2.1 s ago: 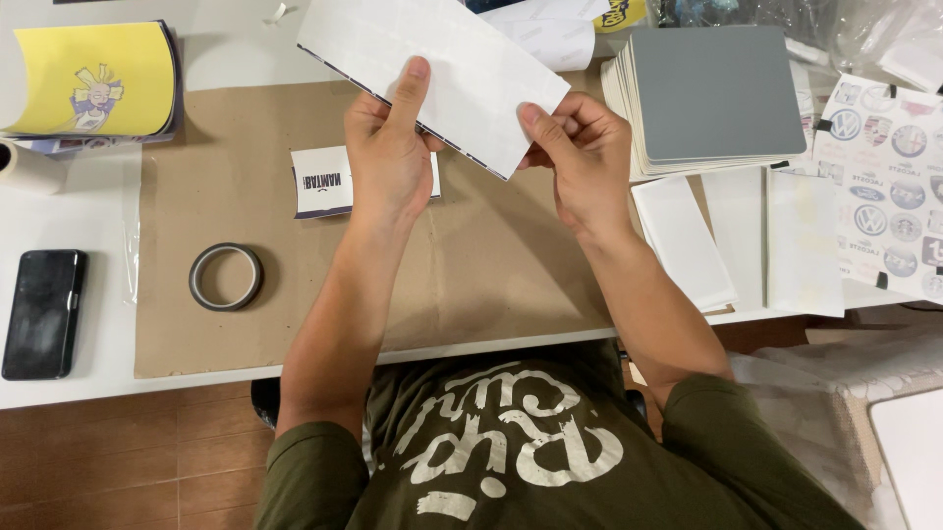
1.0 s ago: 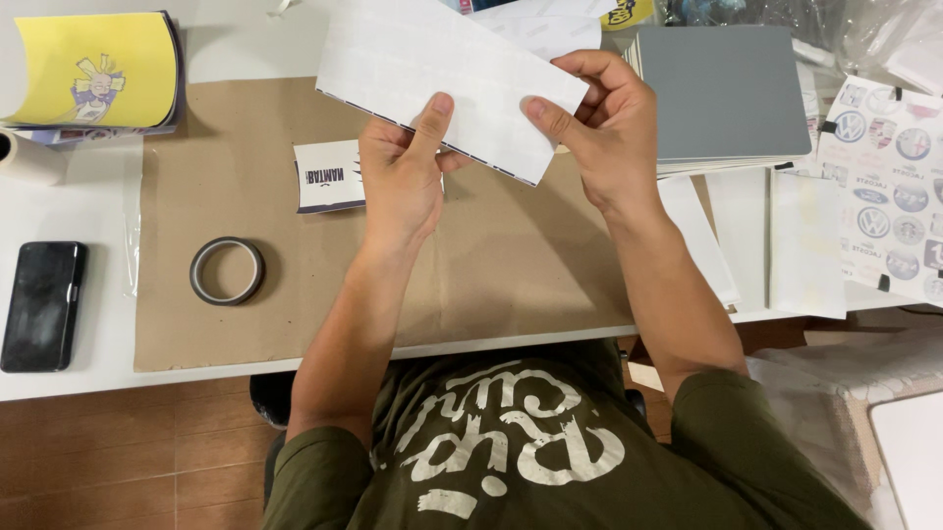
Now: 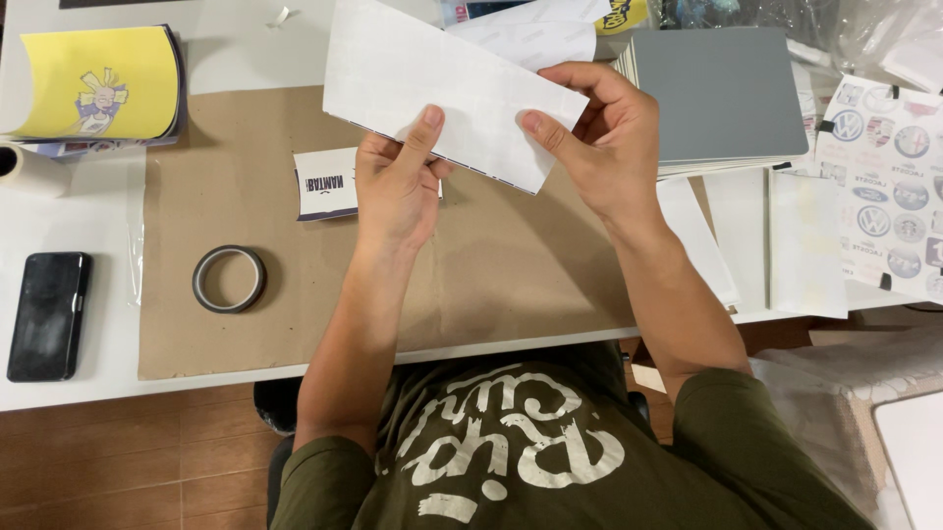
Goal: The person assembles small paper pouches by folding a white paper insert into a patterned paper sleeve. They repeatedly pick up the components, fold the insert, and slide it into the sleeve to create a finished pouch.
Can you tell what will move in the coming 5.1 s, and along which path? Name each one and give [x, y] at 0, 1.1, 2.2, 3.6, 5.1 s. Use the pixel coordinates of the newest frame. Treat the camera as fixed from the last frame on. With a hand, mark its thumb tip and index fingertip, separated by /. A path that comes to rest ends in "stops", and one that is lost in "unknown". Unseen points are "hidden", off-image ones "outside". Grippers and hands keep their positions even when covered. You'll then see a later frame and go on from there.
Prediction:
stack of white-backed patterned paper sheets with white insert: [449, 94] [510, 186] [540, 206] [475, 137] [506, 129]
left hand: [437, 112]/[428, 96] [402, 221]/[419, 224] [422, 227]/[436, 210] [488, 191]/[433, 244] [496, 182]/[506, 157]
right hand: [523, 114]/[542, 77] [651, 169]/[653, 182] [688, 163]/[693, 191] [581, 148]/[612, 124] [535, 137]/[558, 95]

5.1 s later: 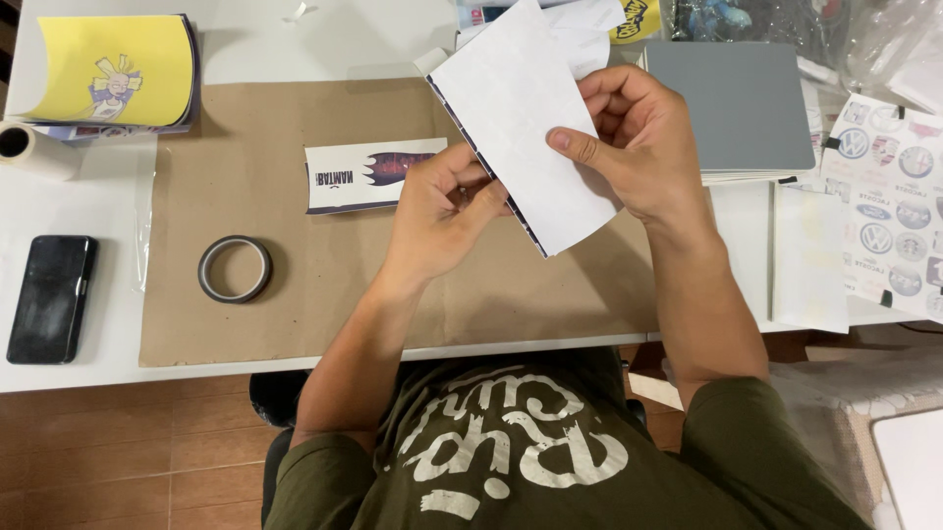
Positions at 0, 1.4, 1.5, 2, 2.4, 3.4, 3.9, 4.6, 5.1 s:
stack of white-backed patterned paper sheets with white insert: [523, 130] [510, 122] [506, 137] [492, 258] [536, 287] [586, 287] [546, 304] [538, 144] [522, 141]
left hand: [511, 181]/[521, 156] [498, 172]/[504, 152] [493, 179]/[494, 173] [493, 253]/[520, 219] [514, 286]/[533, 255] [570, 292]/[581, 299] [536, 296]/[545, 266] [494, 197]/[512, 172] [508, 177]/[517, 165]
right hand: [551, 138]/[575, 98] [542, 139]/[571, 109] [543, 147]/[581, 123] [575, 241]/[601, 249] [614, 274]/[665, 284] [678, 299]/[670, 313] [603, 291]/[608, 274] [565, 157]/[594, 135] [549, 156]/[581, 134]

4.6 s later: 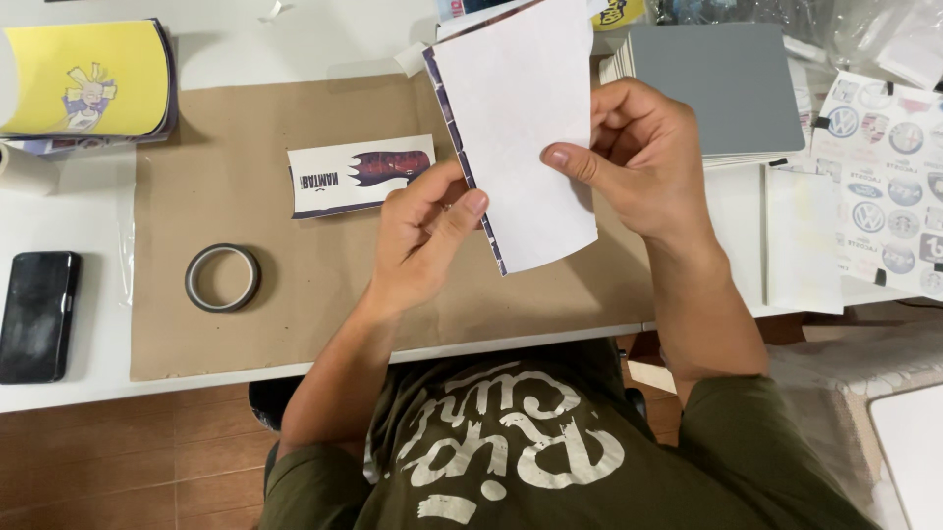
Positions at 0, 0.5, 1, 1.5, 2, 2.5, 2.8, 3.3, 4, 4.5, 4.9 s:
stack of white-backed patterned paper sheets with white insert: [519, 140] [503, 138] [505, 131] [487, 135] [468, 140] [453, 138] [446, 144] [448, 162] [443, 167] stops
left hand: [476, 197]/[494, 170] [491, 176]/[499, 163] [513, 204]/[512, 157] [495, 176]/[485, 158] [474, 187]/[465, 164] [502, 216]/[460, 151] [484, 198]/[455, 155] [470, 203]/[459, 176] [463, 206]/[456, 183] stops
right hand: [548, 152]/[576, 128] [532, 152]/[563, 127] [531, 141]/[563, 120] [504, 136]/[536, 86] [520, 111]/[520, 128] [524, 136]/[536, 148] [543, 136]/[535, 159] [526, 130]/[532, 140] [500, 144]/[513, 126] [503, 133]/[510, 125] [496, 141]/[506, 122]

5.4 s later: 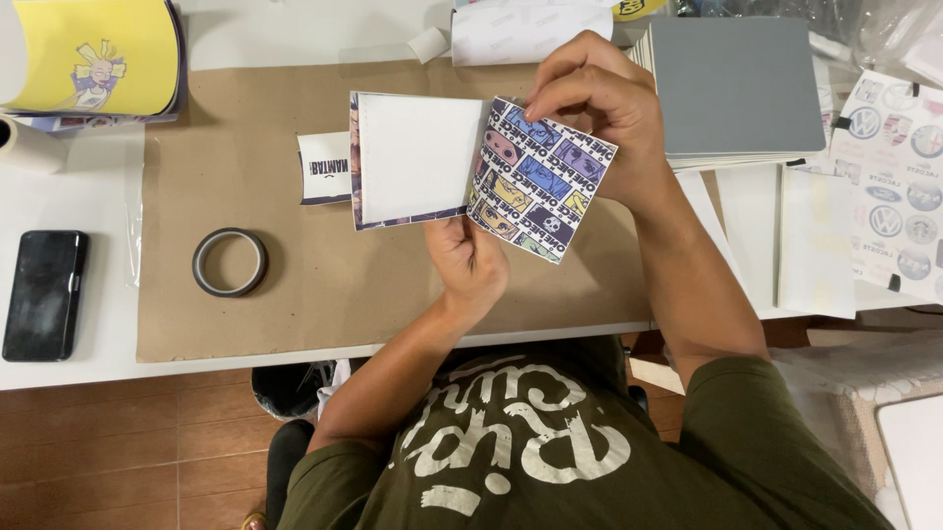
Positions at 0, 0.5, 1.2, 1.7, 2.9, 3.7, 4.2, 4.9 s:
stack of white-backed patterned paper sheets with white insert: [463, 165] [465, 166] [466, 154] [501, 138] [462, 81] [464, 68] [464, 79] [500, 76]
left hand: [477, 205]/[483, 176] [477, 209]/[472, 169] [500, 198]/[483, 154] [507, 192]/[506, 158] [411, 90]/[402, 101] [377, 83]/[378, 81] [387, 104]/[395, 78] [407, 96]/[397, 75]
right hand: [517, 123]/[527, 116] [516, 128]/[527, 113] [479, 136]/[503, 86] [507, 120]/[554, 113] [545, 126]/[565, 91] [536, 90]/[548, 71] [536, 89]/[547, 76] [577, 77]/[601, 80]

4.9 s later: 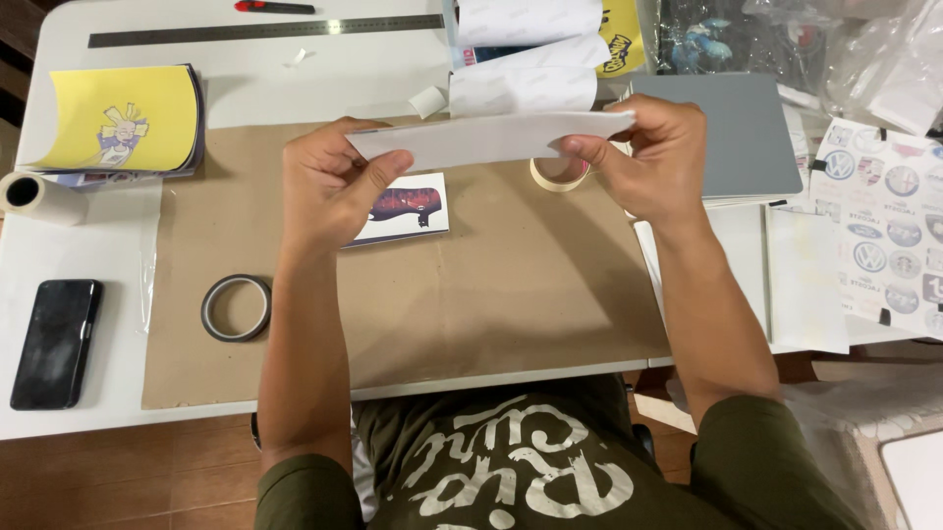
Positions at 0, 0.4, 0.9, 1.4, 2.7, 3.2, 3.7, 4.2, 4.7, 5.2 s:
stack of white-backed patterned paper sheets with white insert: [491, 138] [507, 187] [519, 224] [564, 204] [507, 124] [518, 143] [503, 158] [498, 162] stops
left hand: [407, 157]/[398, 140] [400, 191]/[429, 202] [445, 260]/[448, 271] [487, 257]/[482, 242] [500, 157]/[479, 214] [512, 172]/[514, 159] [505, 176]/[498, 196] [501, 175]/[501, 178] [501, 171]/[495, 173] [500, 171]/[487, 178]
right hand: [560, 138]/[583, 140] [628, 172]/[601, 168] [674, 168]/[635, 181] [673, 160]/[660, 145] [574, 151]/[582, 129] [561, 154]/[563, 94] [528, 202]/[522, 152] [523, 208]/[516, 161] stops

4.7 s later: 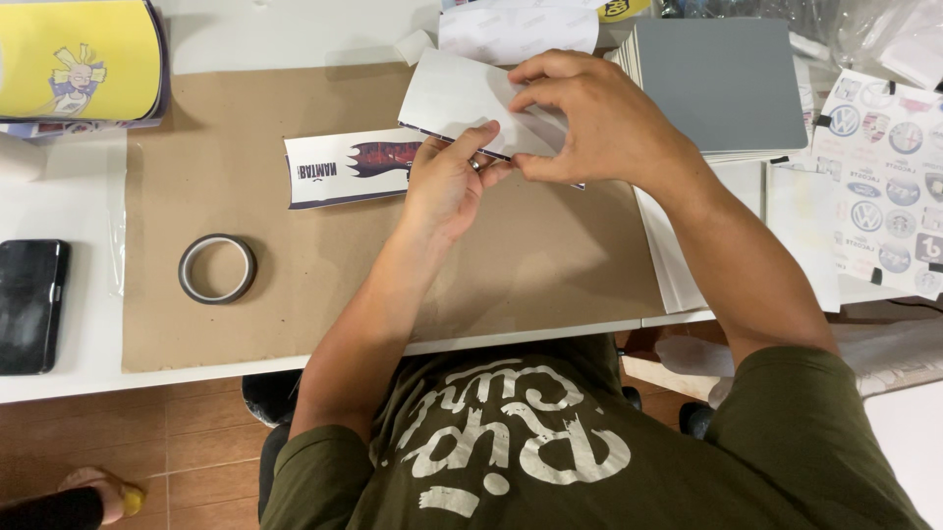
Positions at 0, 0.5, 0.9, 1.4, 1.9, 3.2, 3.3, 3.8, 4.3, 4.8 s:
stack of white-backed patterned paper sheets with white insert: [494, 115] [493, 115] [489, 103] [478, 95] [479, 103] [492, 107] stops
left hand: [498, 125]/[492, 128] [497, 125]/[483, 133] [484, 122]/[483, 133] [471, 121]/[468, 135] [460, 126]/[449, 138] [471, 127]/[464, 125] [472, 128]/[467, 137] [471, 127]/[467, 124] [467, 124]/[457, 144] [467, 128]/[446, 143]
right hand: [521, 164]/[511, 115] [520, 164]/[510, 115] [540, 108]/[541, 46] [576, 100]/[571, 123] [609, 125]/[609, 74] [614, 125]/[619, 89] [612, 123]/[621, 90] [610, 117]/[616, 88] [611, 115]/[609, 85] [583, 117]/[593, 102]

